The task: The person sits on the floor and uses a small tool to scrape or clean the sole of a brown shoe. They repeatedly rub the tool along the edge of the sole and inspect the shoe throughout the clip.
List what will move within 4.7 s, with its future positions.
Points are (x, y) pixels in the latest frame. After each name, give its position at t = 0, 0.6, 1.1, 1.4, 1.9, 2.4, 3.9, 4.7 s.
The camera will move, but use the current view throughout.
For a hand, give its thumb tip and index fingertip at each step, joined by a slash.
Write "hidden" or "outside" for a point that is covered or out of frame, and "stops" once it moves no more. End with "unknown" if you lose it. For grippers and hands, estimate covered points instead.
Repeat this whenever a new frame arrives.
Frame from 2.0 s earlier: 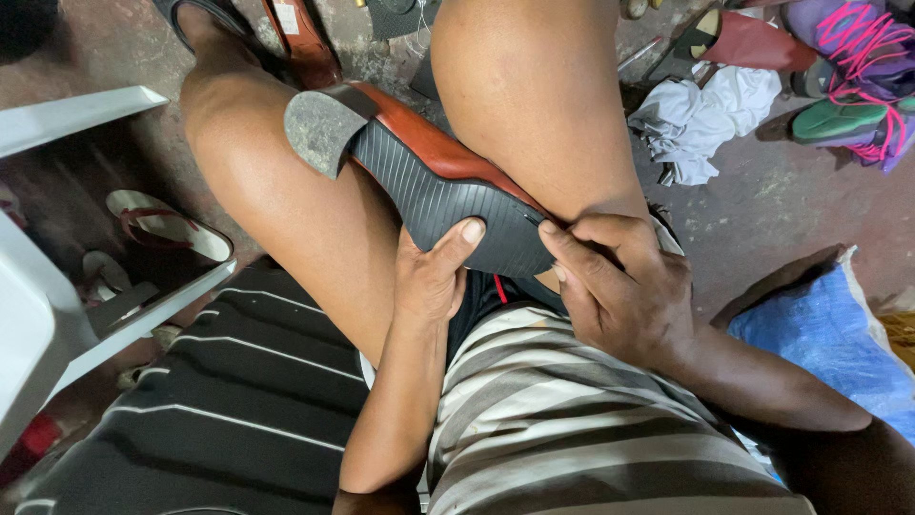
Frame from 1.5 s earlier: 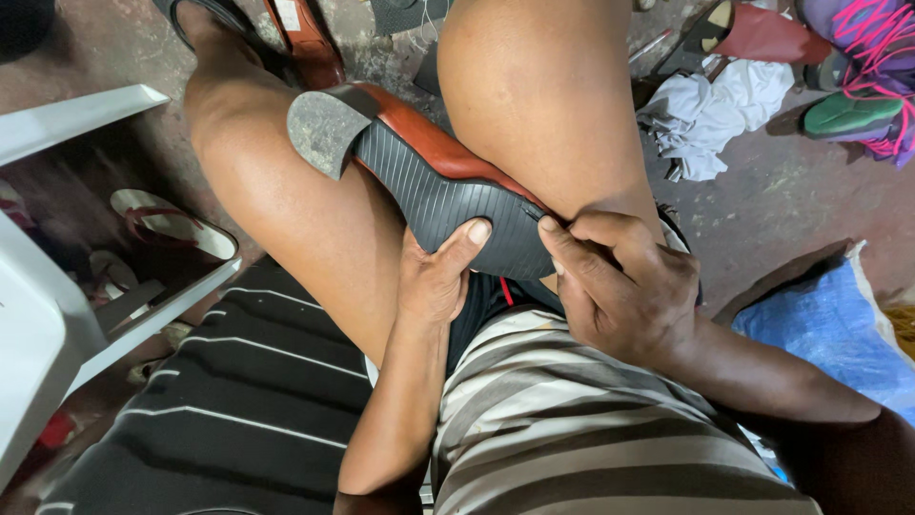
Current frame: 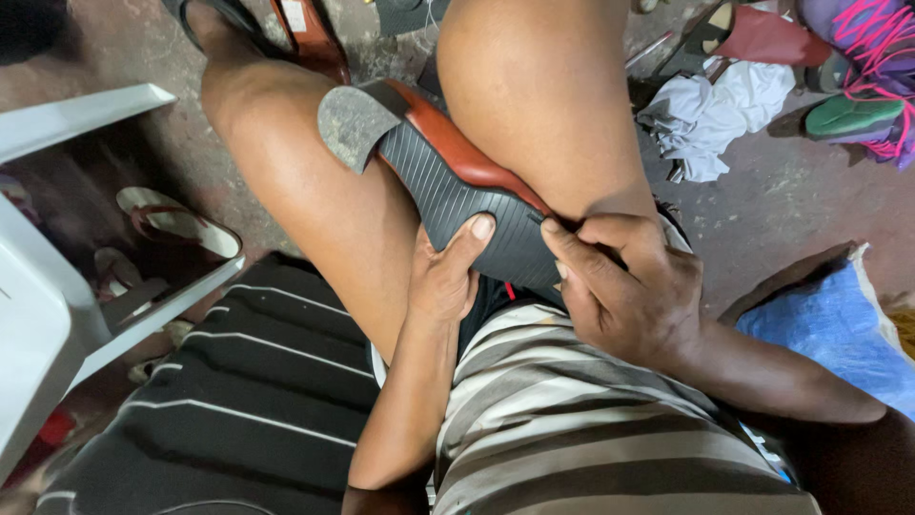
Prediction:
brown leather block-heeled shoe: (443, 186) (441, 184) (438, 183) (436, 182) (435, 195) (435, 196) (438, 193) (437, 305)
small wooden-handled awl tool: (538, 217) (529, 211) (518, 206) (513, 202) (626, 211) (614, 204) (523, 223) (628, 322)
left hand: (485, 228)/(480, 191) (487, 224)/(482, 189) (485, 223)/(479, 187) (485, 223)/(479, 189) (472, 242)/(470, 198) (446, 233)/(458, 193) (490, 241)/(487, 210) (535, 258)/(587, 245)
right hand: (567, 265)/(550, 233) (559, 246)/(544, 215) (551, 241)/(534, 212) (545, 241)/(524, 210) (628, 212)/(603, 172) (635, 209)/(594, 162) (557, 254)/(537, 229) (590, 330)/(601, 291)

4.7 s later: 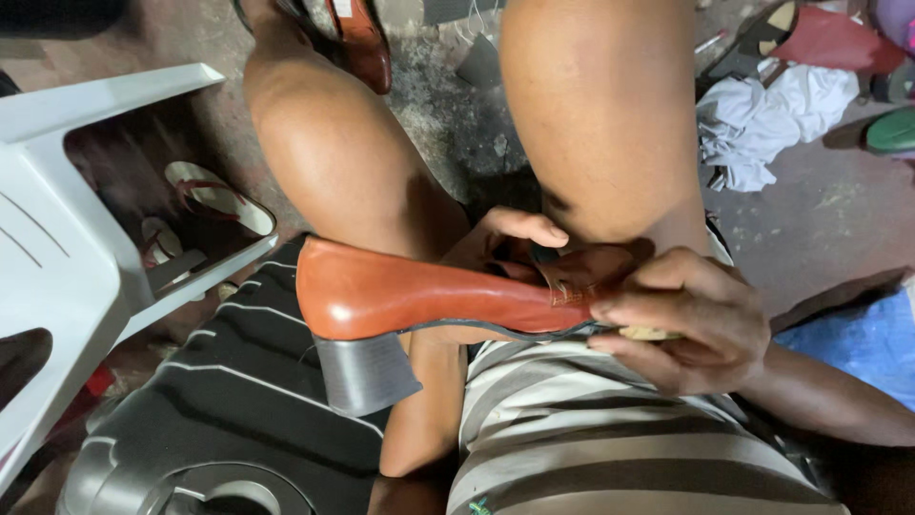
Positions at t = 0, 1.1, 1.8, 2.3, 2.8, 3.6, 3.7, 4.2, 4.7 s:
brown leather block-heeled shoe: (450, 298) (443, 227) (461, 212) (472, 202) (463, 196) (465, 194) (465, 194) (466, 195) (477, 209)
small wooden-handled awl tool: (640, 332) (613, 299) (611, 255) (602, 266) (543, 237) hidden hidden hidden (602, 253)
left hand: (552, 259)/(606, 250) (518, 304)/(513, 235) (505, 280)/(502, 215) (515, 266)/(512, 210) (513, 265)/(505, 207) (521, 269)/(511, 211) (522, 270)/(510, 211) (522, 270)/(510, 212) (526, 287)/(518, 222)
right hand: (601, 336)/(616, 299) (612, 320)/(596, 274) (623, 252)/(592, 217) (593, 269)/(581, 233) (580, 281)/(558, 246) (582, 273)/(548, 241) (581, 272)/(545, 243) (579, 273)/(544, 242) (602, 270)/(586, 229)

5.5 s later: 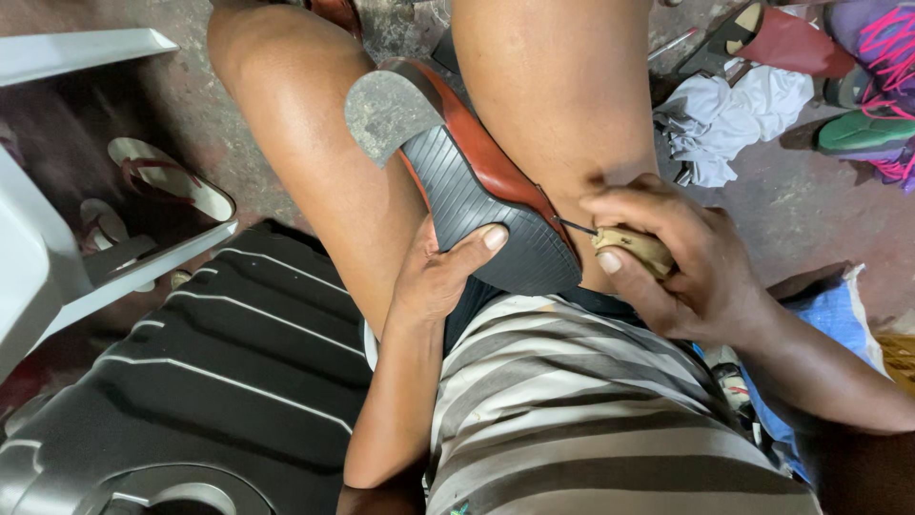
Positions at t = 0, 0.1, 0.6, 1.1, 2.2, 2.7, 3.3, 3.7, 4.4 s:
brown leather block-heeled shoe: (462, 180) (462, 178) (461, 180) (462, 177) (463, 173) (465, 171) (458, 172) (459, 161) (470, 180)
small wooden-handled awl tool: (620, 242) (611, 248) (535, 223) (535, 223) (531, 210) (524, 208) hidden hidden (614, 241)
left hand: (496, 238)/(488, 195) (500, 239)/(492, 197) (505, 244)/(500, 199) (509, 247)/(502, 198) (515, 246)/(504, 195) (515, 244)/(501, 191) (513, 239)/(504, 193) (511, 235)/(495, 185) (514, 258)/(504, 199)
right hand: (605, 244)/(587, 197) (597, 247)/(578, 214) (581, 260)/(558, 222) (586, 264)/(551, 229) (579, 258)/(549, 214) (575, 250)/(540, 208) (563, 247)/(531, 209) (563, 256)/(532, 210) (593, 245)/(583, 190)

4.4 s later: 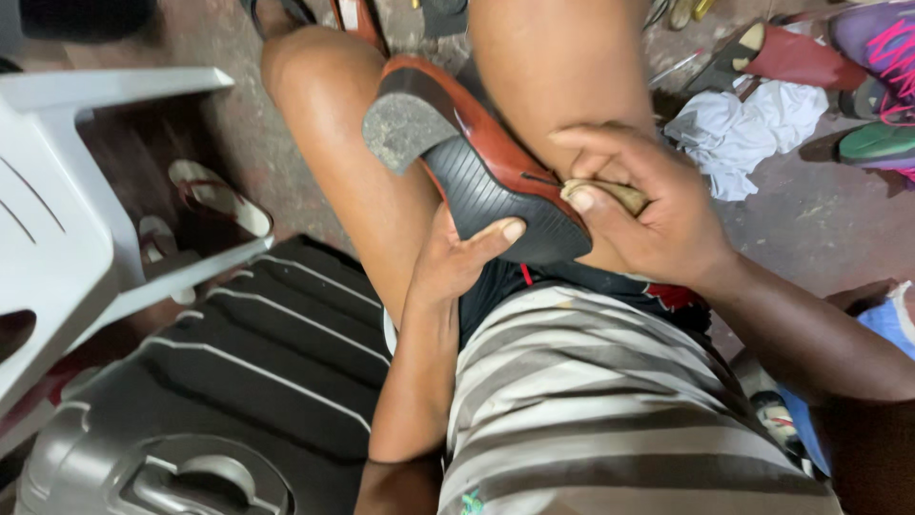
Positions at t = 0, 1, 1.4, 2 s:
brown leather block-heeled shoe: (472, 166) (442, 147) (458, 149) (417, 119)
small wooden-handled awl tool: (589, 189) (510, 165) (570, 105) (520, 169)
left hand: (513, 232)/(503, 183) (493, 206)/(493, 172) (489, 195)/(492, 166) (444, 144)/(458, 112)
right hand: (572, 195)/(557, 146) (503, 173)/(490, 141) (538, 135)/(537, 100) (496, 187)/(475, 133)

